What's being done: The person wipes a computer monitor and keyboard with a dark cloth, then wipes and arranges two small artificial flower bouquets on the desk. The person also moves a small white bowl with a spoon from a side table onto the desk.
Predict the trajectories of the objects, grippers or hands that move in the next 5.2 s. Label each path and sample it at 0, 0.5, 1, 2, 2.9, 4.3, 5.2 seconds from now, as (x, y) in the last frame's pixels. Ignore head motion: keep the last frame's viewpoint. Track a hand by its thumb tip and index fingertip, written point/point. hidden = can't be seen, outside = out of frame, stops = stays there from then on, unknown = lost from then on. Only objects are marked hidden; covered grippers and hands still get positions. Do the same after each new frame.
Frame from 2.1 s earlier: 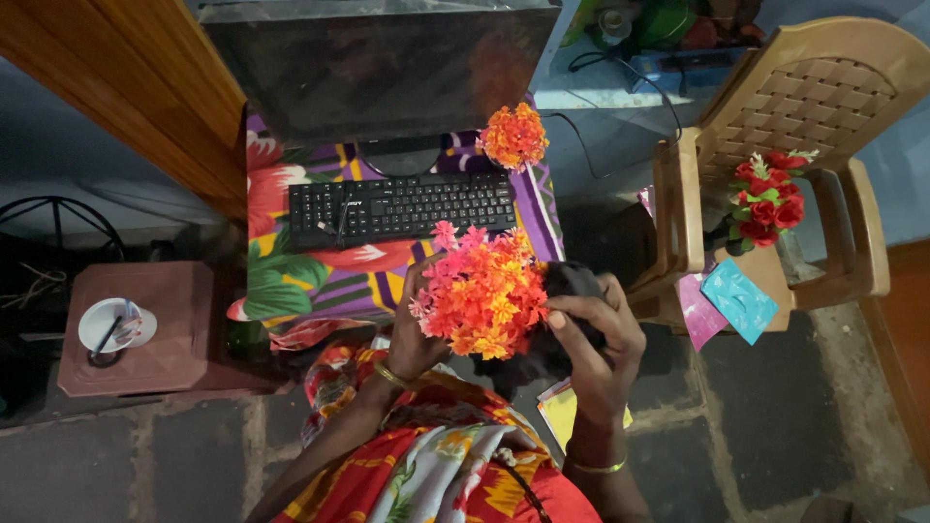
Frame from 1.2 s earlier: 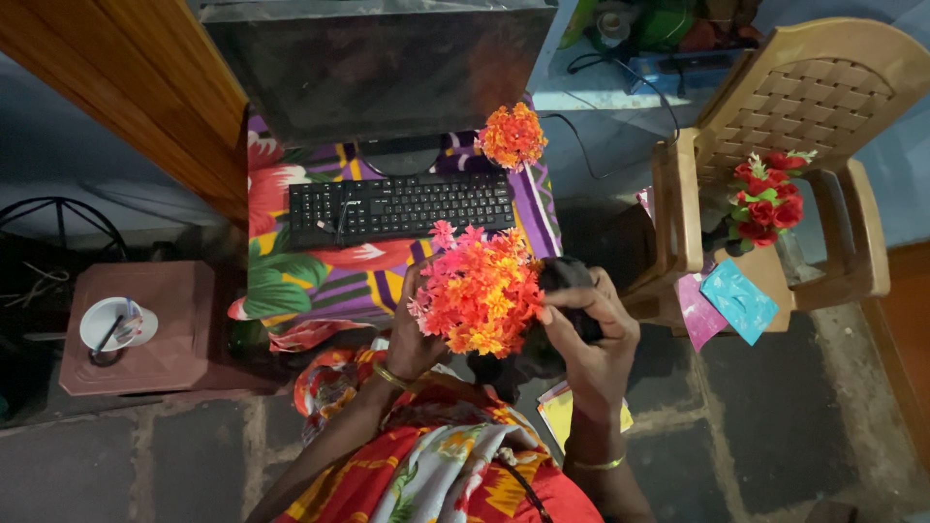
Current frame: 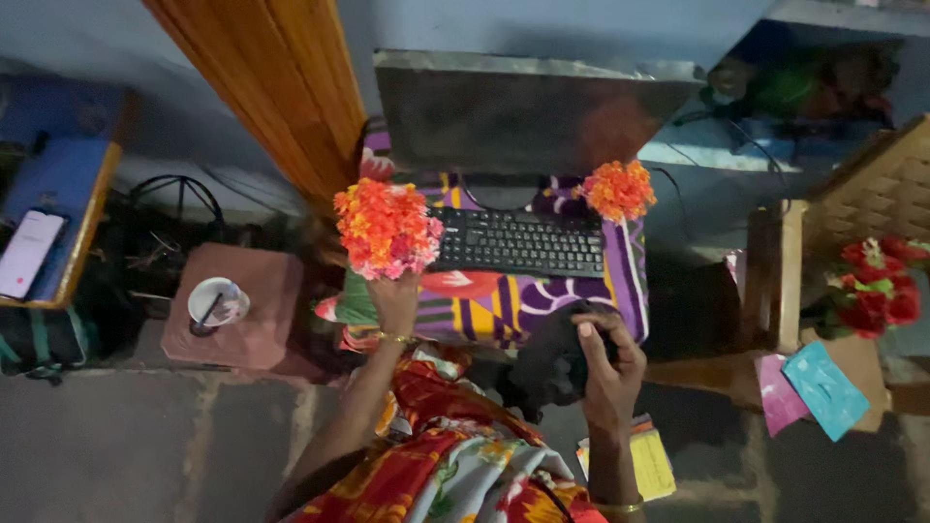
orange and pink flower bouquet: (385, 228) (369, 196) (377, 196) stops
dark cloth: (551, 363) (514, 344) (502, 342) (502, 348) (509, 356) (501, 345) (532, 327)
left hand: (416, 261)/(406, 245) (387, 218)/(371, 202) (387, 213)/(376, 199) (389, 219)/(376, 198) (394, 229)/(384, 208) (398, 173)/(374, 132) (499, 330)/(511, 311)
right hand: (585, 326)/(578, 324) (554, 318)/(551, 315) (547, 325)/(540, 324) (541, 334)/(538, 331) (554, 342)/(551, 342) (539, 328)/(537, 328) (589, 339)/(591, 315)

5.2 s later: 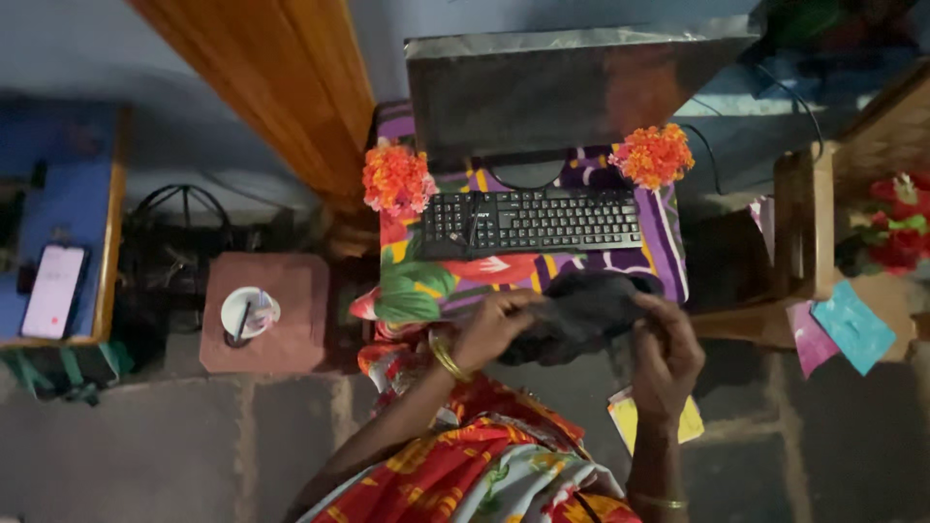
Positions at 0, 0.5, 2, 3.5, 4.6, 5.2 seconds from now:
dark cloth: (578, 314) (606, 317) (568, 387) (500, 383) (676, 413) (697, 360)
small white cup: (248, 312) (248, 312) (248, 312) (270, 305) (444, 270) (457, 279)
bunch of pens: (253, 315) (253, 315) (253, 315) (274, 312) (444, 278) (454, 287)
left hand: (542, 319)/(552, 298) (599, 321)/(593, 291) (414, 355)/(421, 351) (283, 333)/(278, 328) (432, 301)/(432, 289) (418, 305)/(419, 294)
right hand: (642, 323)/(644, 299) (675, 334)/(678, 305) (566, 384)/(566, 368) (529, 368)/(521, 366) (702, 390)/(697, 378) (734, 360)/(735, 345)

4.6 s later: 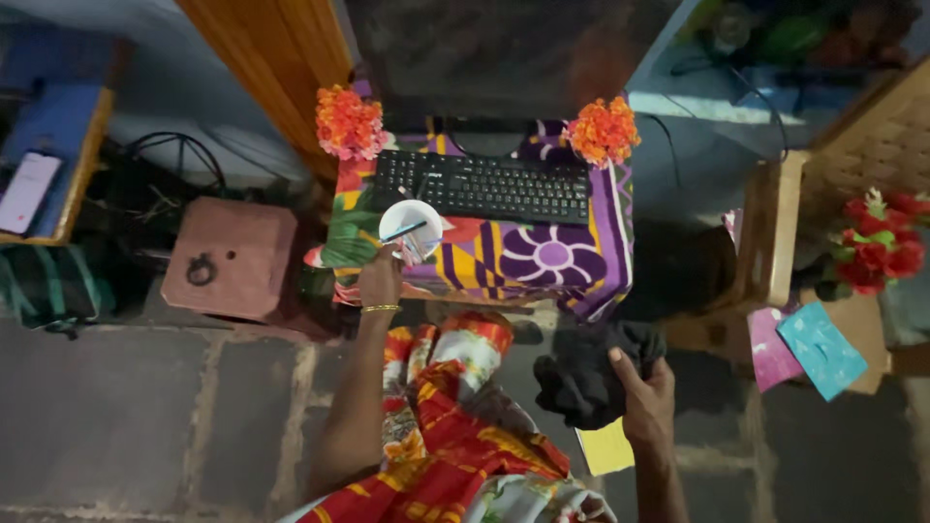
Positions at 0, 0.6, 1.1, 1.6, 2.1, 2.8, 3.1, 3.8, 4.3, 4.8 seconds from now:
dark cloth: (591, 370) (603, 307) (588, 322) (574, 317) (572, 317) (570, 321) (575, 322) (596, 350) (603, 356) (587, 337)
bunch of pens: (411, 240) (411, 240) (418, 247) (423, 252) (423, 250) (420, 252) (405, 227) (510, 214) (507, 218) (500, 218)
left hand: (397, 258)/(398, 247) (376, 250)/(377, 240) (431, 215)/(416, 219) (435, 242)/(427, 246) (429, 246)/(420, 247) (427, 246)/(422, 244) (413, 234)/(412, 230) (500, 221)/(510, 215) (502, 222)/(505, 218) (496, 223)/(503, 210)
right hand: (616, 349)/(617, 341) (635, 309)/(639, 296) (626, 310)/(647, 294) (611, 314)/(629, 303) (605, 315)/(625, 302) (603, 318)/(622, 311) (606, 319)/(623, 311) (631, 355)/(649, 354) (638, 363)/(655, 359) (622, 344)/(638, 342)

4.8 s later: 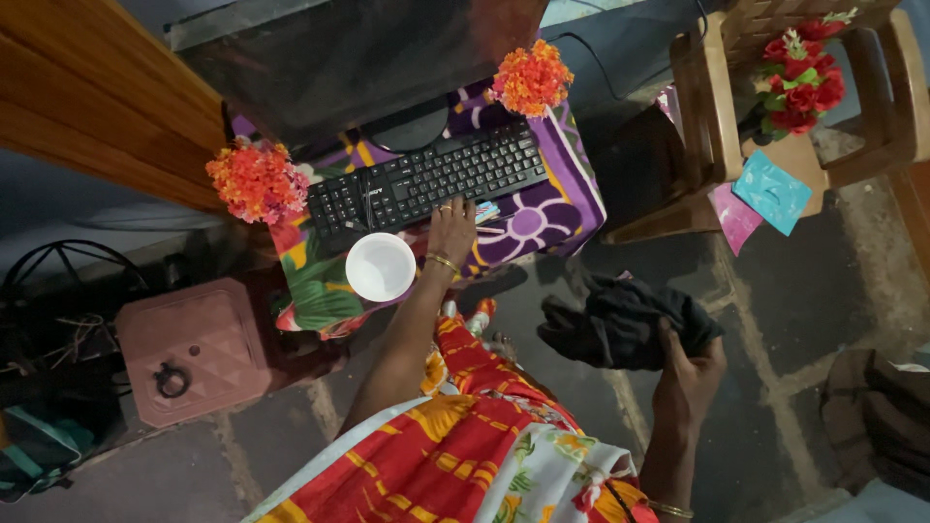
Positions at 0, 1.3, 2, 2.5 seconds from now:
dark cloth: (628, 324) (626, 311) (600, 302) (604, 299)
small white cup: (381, 267) (381, 267) (394, 264) (507, 265)
left hand: (468, 219)/(468, 202) (422, 209)/(420, 204) (412, 284)/(410, 284) (488, 241)/(488, 233)
right hand: (667, 321)/(678, 310) (652, 322)/(678, 301) (654, 320)/(655, 281) (628, 296)/(636, 269)

